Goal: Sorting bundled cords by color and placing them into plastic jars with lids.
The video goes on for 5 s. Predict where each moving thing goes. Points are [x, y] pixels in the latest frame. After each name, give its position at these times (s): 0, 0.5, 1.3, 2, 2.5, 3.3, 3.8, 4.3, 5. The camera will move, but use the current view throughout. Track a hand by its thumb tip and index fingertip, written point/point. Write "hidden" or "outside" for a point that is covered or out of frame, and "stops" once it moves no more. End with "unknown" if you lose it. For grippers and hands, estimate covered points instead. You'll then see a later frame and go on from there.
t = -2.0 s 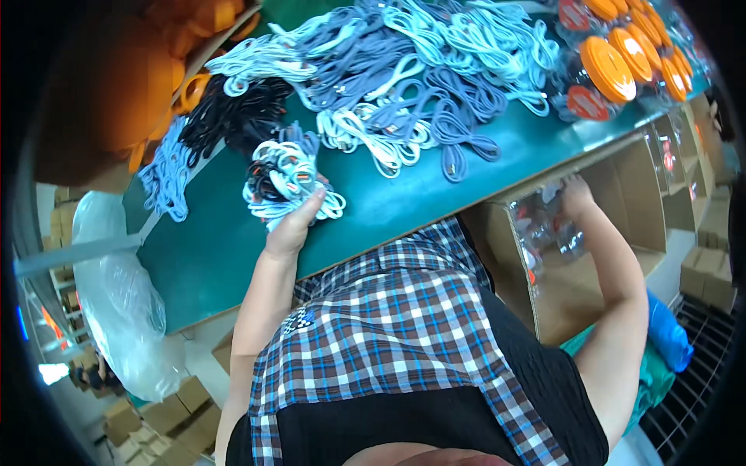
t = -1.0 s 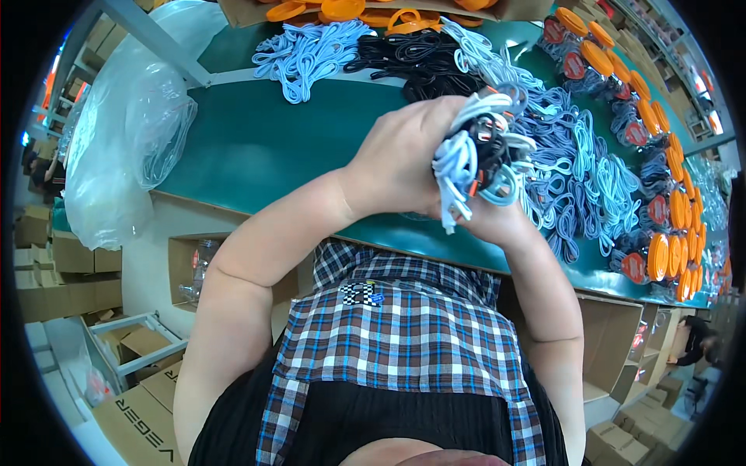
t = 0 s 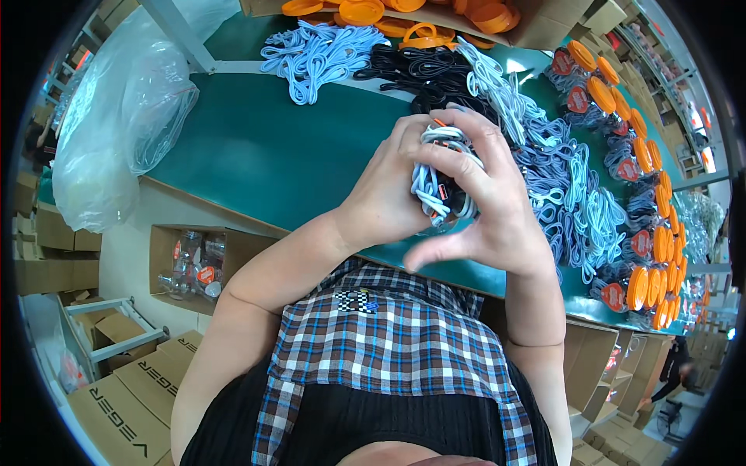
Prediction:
bunch of mixed-color cords: [445, 175] [422, 185] [418, 193] [409, 192] [367, 153] [394, 179] [360, 174] [409, 169] [553, 200]
clear plastic jar with red label: [443, 192] [412, 188] [412, 202] [405, 191] [373, 159] [394, 179] [366, 179] [419, 167] [571, 206]
orange jar lid: [424, 37] [424, 37] [424, 37] [424, 37] [424, 37] [424, 33] [379, 172] [457, 143] [601, 202]
left hand: [448, 205]/[453, 128] [415, 235]/[426, 148] [435, 234]/[430, 148] [393, 235]/[413, 140] [358, 215]/[366, 114] [357, 221]/[391, 133] [370, 217]/[395, 140] [413, 194]/[407, 123] [533, 237]/[563, 151]
right hand: [420, 210]/[416, 159] [415, 207]/[402, 170] [417, 198]/[401, 169] [387, 211]/[388, 163] [370, 203]/[376, 185] [419, 33]/[426, 13] [377, 203]/[350, 178] [428, 146]/[443, 108] [573, 201]/[593, 156]

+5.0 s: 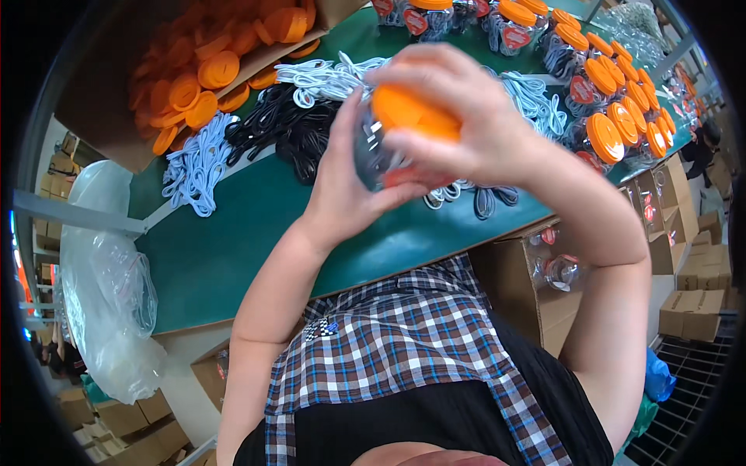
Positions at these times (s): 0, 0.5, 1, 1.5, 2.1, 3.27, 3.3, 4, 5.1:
bunch of mixed-color cords: [390, 149] [487, 36] hidden hidden hidden hidden hidden hidden hidden
clear plastic jar with red label: [402, 142] [485, 29] [493, 35] [481, 36] stops
orange jar lid: [416, 113] [483, 2] [498, 10] [491, 16] stops
bunch of light blue cords: hidden hidden hidden [199, 193] [193, 214] [220, 200] [218, 199] [219, 200] [233, 216]
bunch of black cords: hidden [274, 108] [274, 108] [274, 108] [274, 108] [276, 112] [275, 112] [275, 96] [257, 201]
left hand: [419, 188]/[372, 96] [387, 210]/[386, 167] [346, 233]/[344, 208] [214, 192]/[202, 196] [196, 212]/[196, 215] [236, 194]/[235, 201] [235, 194]/[234, 201] [236, 194]/[235, 199] [269, 195]/[263, 181]
right hand: [402, 134]/[378, 80] [466, 9]/outside [482, 15]/[497, 6] [331, 66]/[321, 59] [227, 177]/[218, 175] [285, 101]/[279, 96] [282, 101]/[276, 96] [279, 105]/[279, 92] [290, 219]/[270, 195]

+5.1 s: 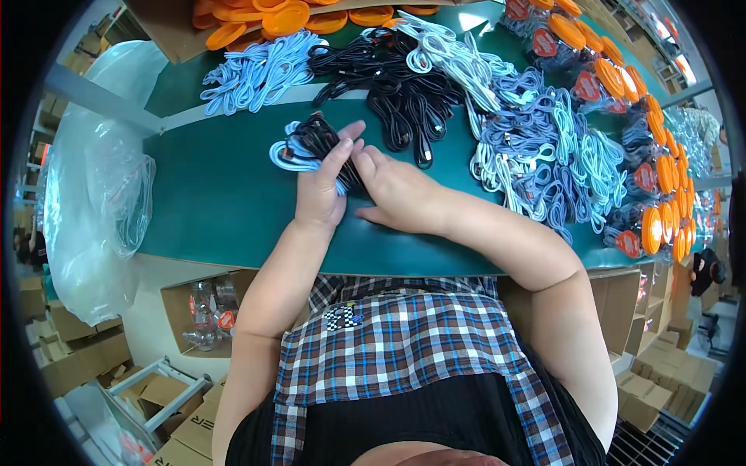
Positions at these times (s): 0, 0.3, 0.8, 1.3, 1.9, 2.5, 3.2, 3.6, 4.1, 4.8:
bunch of light blue cords: [294, 153] [301, 157] [314, 156] [315, 159] [318, 159] [378, 229] [393, 219] [374, 201] stops
bunch of black cords: [326, 146] [331, 145] [346, 149] [347, 153] [351, 153] [409, 223] [410, 232] [391, 214] stops
bunch of white cords: [476, 82] [475, 78] [477, 79] [487, 82] [489, 42] [442, 107] [441, 203] [430, 180] [426, 177] [423, 176]
single coiled white cord: hidden hidden [475, 115] [464, 125] [463, 138] stops
bunch of gray-blue cords: hidden hidden hidden hidden hidden [521, 86] [521, 86] [521, 86] [504, 77] [506, 79]
left hand: [351, 146]/[344, 127] [350, 151]/[330, 128] [365, 165]/[349, 141] [366, 169]/[349, 145] [365, 171]/[351, 149] [400, 202]/[408, 174] [403, 218]/[415, 185] [414, 211]/[410, 180] [409, 213]/[407, 185] [409, 215]/[407, 183]
right hand: [363, 181]/[352, 146] [467, 88]/[479, 81] [469, 93]/[480, 95] [478, 102]/[482, 99] [473, 61]/[478, 60] [440, 133]/[428, 138] [481, 183]/[473, 173] [542, 106]/[532, 97] [517, 84]/[512, 70] [517, 87]/[513, 75]

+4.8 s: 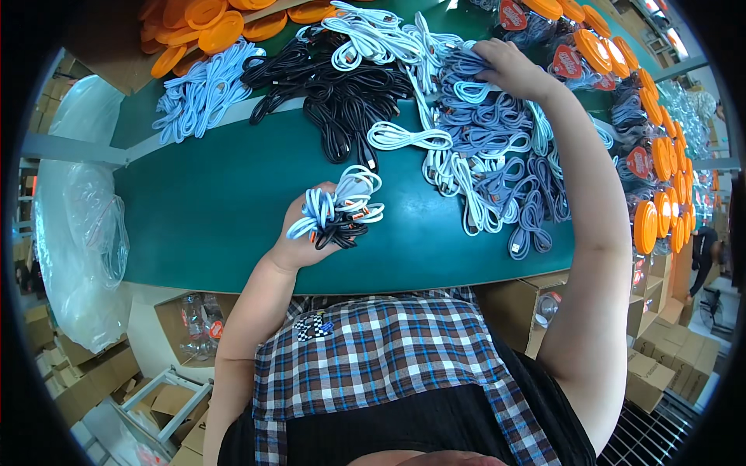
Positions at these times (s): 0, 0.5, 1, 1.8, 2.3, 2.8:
bunch of light blue cords: [316, 214] [312, 204] [313, 199] [283, 199] [229, 196] [248, 197]
bunch of black cords: [342, 231] [338, 219] [341, 209] [298, 231] [261, 209] [278, 207]
bunch of white cords: [359, 193] [356, 182] [353, 172] [289, 176] [262, 172] [279, 171]
bunch of gray-blue cords: [469, 61] [510, 58] [530, 36] [320, 176] [293, 163] [304, 159]
coiled light teal cord: [471, 91] [471, 91] [471, 91] [471, 91] [491, 108] [540, 72]
left hand: [359, 228]/[351, 196] [357, 227]/[349, 190] [354, 218]/[351, 191] [320, 245]/[325, 193] [303, 212]/[291, 171] [309, 205]/[303, 189]
right hand: [483, 67]/[478, 54] [503, 73]/[498, 58] [519, 66]/[520, 51] [317, 209]/[322, 162] [500, 92]/[465, 81] [528, 61]/[518, 45]

